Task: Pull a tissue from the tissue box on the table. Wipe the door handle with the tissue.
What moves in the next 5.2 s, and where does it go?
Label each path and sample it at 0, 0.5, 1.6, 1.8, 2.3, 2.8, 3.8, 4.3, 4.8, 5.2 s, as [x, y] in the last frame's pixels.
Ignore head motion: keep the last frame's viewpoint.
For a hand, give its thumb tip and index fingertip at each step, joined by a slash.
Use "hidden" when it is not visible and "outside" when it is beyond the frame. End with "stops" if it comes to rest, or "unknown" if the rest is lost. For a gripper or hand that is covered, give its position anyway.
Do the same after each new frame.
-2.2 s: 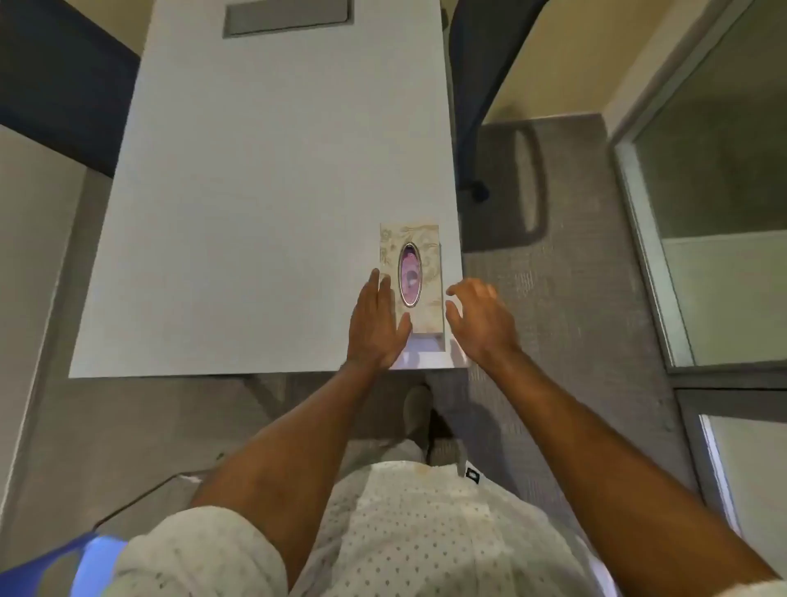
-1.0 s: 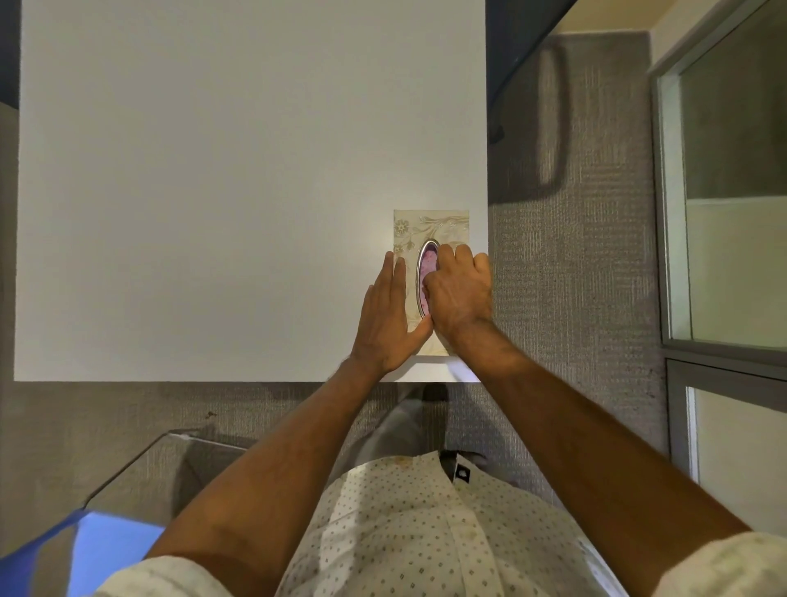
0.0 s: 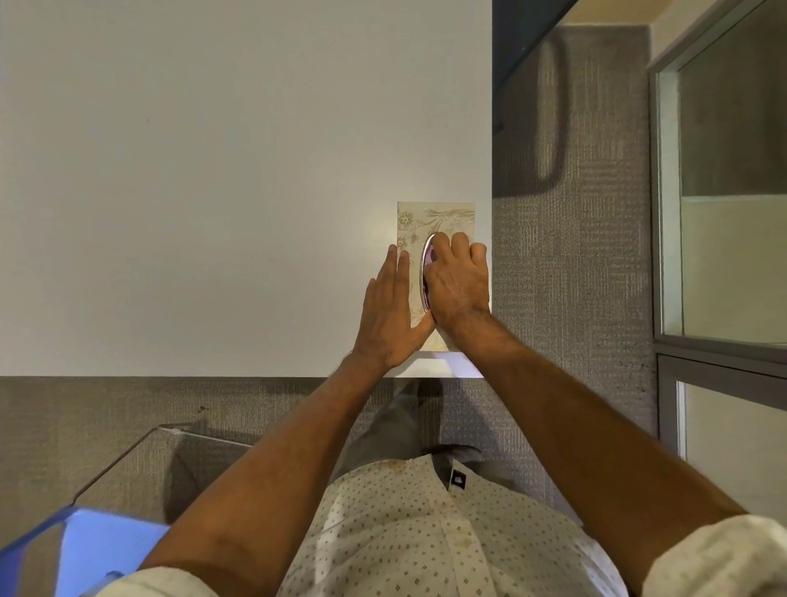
white paper tissue: hidden hidden [465, 272] [516, 272] outside outside outside outside outside outside
left hand: [444, 306]/[404, 252] [443, 305]/[403, 253] [440, 299]/[419, 255] [475, 274]/[462, 256] outside outside outside outside outside outside
right hand: [435, 298]/[440, 270] [436, 278]/[441, 273] [501, 255]/[502, 257] [557, 254]/[555, 252] outside outside outside outside outside outside

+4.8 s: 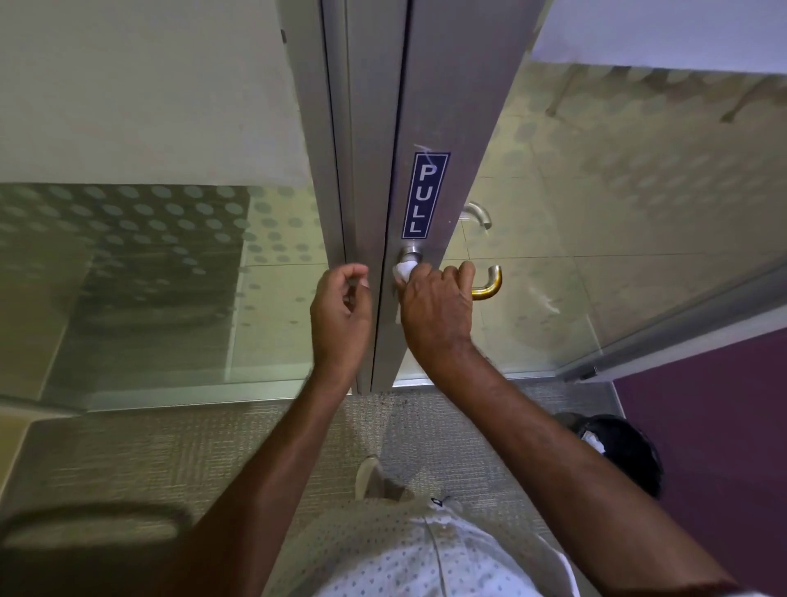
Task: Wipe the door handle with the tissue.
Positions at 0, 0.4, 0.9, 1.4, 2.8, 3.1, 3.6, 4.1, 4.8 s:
white paper tissue: [405, 272] [408, 277] [409, 287] [418, 285] [408, 279] [408, 282] [408, 291] [417, 288] [421, 290]
left hand: [362, 283]/[366, 270] [363, 255]/[370, 238] [372, 247]/[377, 229] [389, 233]/[390, 181] [405, 191]/[392, 129] stops
right hand: [406, 279]/[423, 294] [425, 292]/[426, 289] [419, 289]/[428, 292] [437, 296]/[433, 294] [416, 282]/[425, 287] [416, 287]/[428, 290] [420, 291]/[430, 289] [429, 292]/[434, 293] [440, 298]/[441, 296]

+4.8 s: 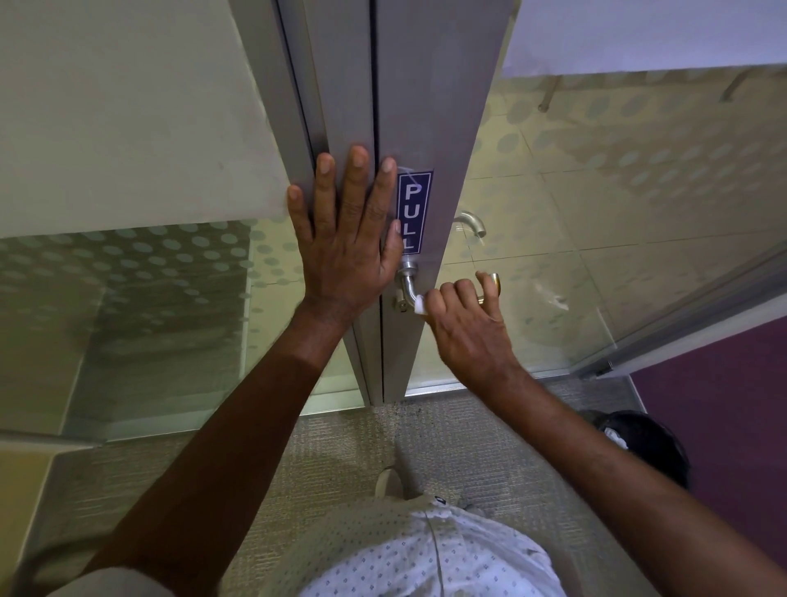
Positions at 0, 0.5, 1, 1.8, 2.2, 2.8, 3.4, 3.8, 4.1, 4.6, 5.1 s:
white paper tissue: [419, 304] [403, 282] [418, 305] [452, 308] [436, 310] [462, 294] [490, 298] [491, 303] [485, 300] [482, 293] [478, 291]
right hand: [439, 311]/[440, 308] [405, 282]/[415, 300] [436, 310]/[438, 307] [471, 298]/[475, 299] [466, 302]/[456, 301] [489, 316]/[477, 290] [501, 301]/[504, 296] [513, 306]/[504, 287] [484, 294]/[491, 288] [494, 273]/[487, 278] [483, 285]/[479, 279]

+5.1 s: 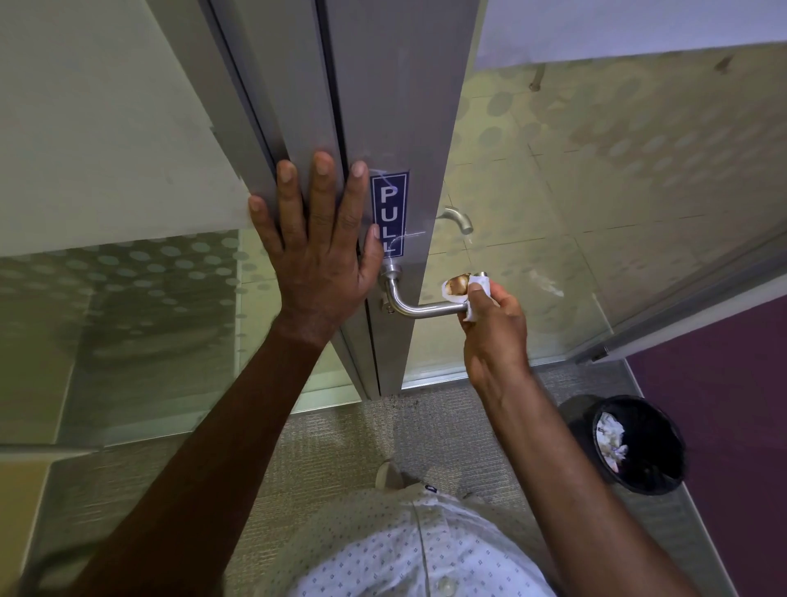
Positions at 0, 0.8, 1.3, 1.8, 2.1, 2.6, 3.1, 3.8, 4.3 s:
white paper tissue: [466, 292] [466, 292] [467, 292] [468, 286] [470, 284] [464, 287] [447, 297] [418, 317] [513, 332]
left hand: [369, 214]/[338, 162] [370, 214]/[338, 163] [368, 213]/[337, 162] [369, 213]/[338, 161] [369, 213]/[339, 162] [369, 214]/[338, 163] [371, 215]/[339, 165] [369, 213]/[342, 163] [429, 243]/[393, 186]
right hand: [471, 286]/[466, 280] [469, 280]/[466, 285] [478, 292]/[476, 289] [475, 273]/[469, 270] [469, 267]/[465, 282] [488, 288]/[472, 287] [476, 307]/[449, 301] [436, 325]/[425, 316] [524, 335]/[528, 325]

